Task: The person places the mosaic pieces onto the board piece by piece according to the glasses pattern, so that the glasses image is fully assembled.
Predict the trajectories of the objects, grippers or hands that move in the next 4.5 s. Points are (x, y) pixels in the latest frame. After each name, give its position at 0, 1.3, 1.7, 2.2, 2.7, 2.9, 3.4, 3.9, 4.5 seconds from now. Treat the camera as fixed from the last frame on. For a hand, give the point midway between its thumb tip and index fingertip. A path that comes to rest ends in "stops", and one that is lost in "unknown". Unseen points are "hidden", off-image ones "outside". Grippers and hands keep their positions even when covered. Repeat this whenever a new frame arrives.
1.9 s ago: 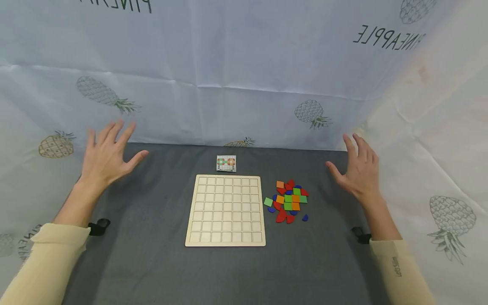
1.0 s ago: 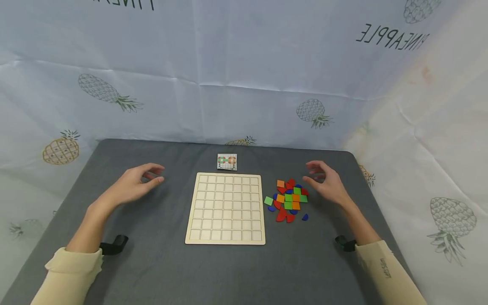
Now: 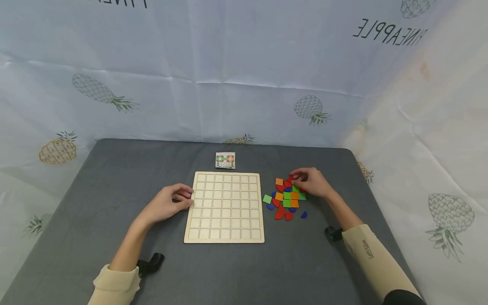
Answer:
red quarter-circle tile: (291, 179) (291, 175) (281, 174) (265, 178) (256, 184) (255, 184) stops
right hand: (293, 180) (291, 177) (280, 177) (264, 182) (254, 187) (253, 188) (251, 187) (255, 184) (272, 187)

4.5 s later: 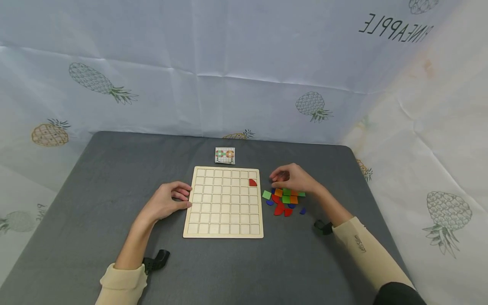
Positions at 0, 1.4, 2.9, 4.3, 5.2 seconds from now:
orange square tile: (278, 192) (279, 191) (249, 181) (245, 182) (245, 183)
right hand: (272, 184) (280, 194) (249, 184) (247, 184) (270, 174)

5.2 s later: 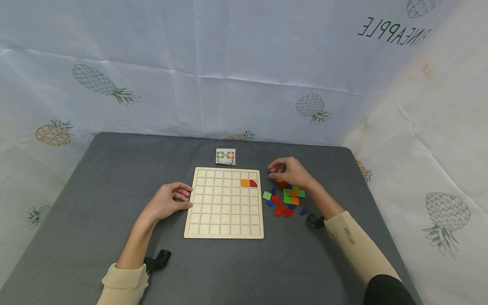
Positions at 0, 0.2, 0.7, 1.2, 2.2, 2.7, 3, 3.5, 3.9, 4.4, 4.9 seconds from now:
red quarter-circle tile: hidden hidden (286, 180) (287, 178) (284, 175) (267, 174) (255, 175) (245, 178) (241, 180) (238, 182) (237, 182)
right hand: (269, 174) (275, 176) (284, 180) (287, 180) (284, 178) (267, 178) (254, 179) (242, 181) (238, 183) stops

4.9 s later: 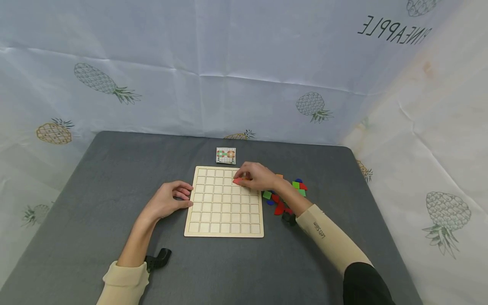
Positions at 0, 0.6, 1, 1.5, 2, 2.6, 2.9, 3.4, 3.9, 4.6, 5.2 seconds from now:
light orange square tile: (280, 176) (280, 176) (280, 176) (280, 176) (280, 176) (280, 176) (279, 178) (279, 178) (271, 177) (244, 188) (237, 190)
right hand: (235, 182) (237, 182) (248, 176) (269, 174) (284, 180) (283, 180) (281, 180) (280, 181) (272, 180) (244, 190) (236, 193)

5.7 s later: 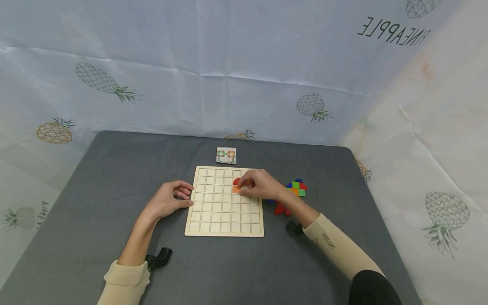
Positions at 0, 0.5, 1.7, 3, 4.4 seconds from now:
red quarter-circle tile: hidden hidden (277, 185) (265, 182) (240, 195)
right hand: (238, 192) (257, 187) (277, 189) (263, 187) (240, 192)

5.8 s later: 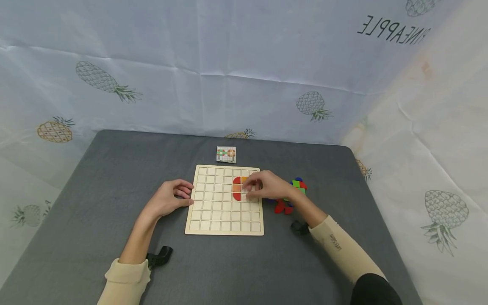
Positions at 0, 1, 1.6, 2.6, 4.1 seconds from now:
orange square tile: hidden (295, 191) (295, 191) (295, 192) (247, 197)
right hand: (245, 194) (290, 189) (297, 192) (297, 194) (247, 201)

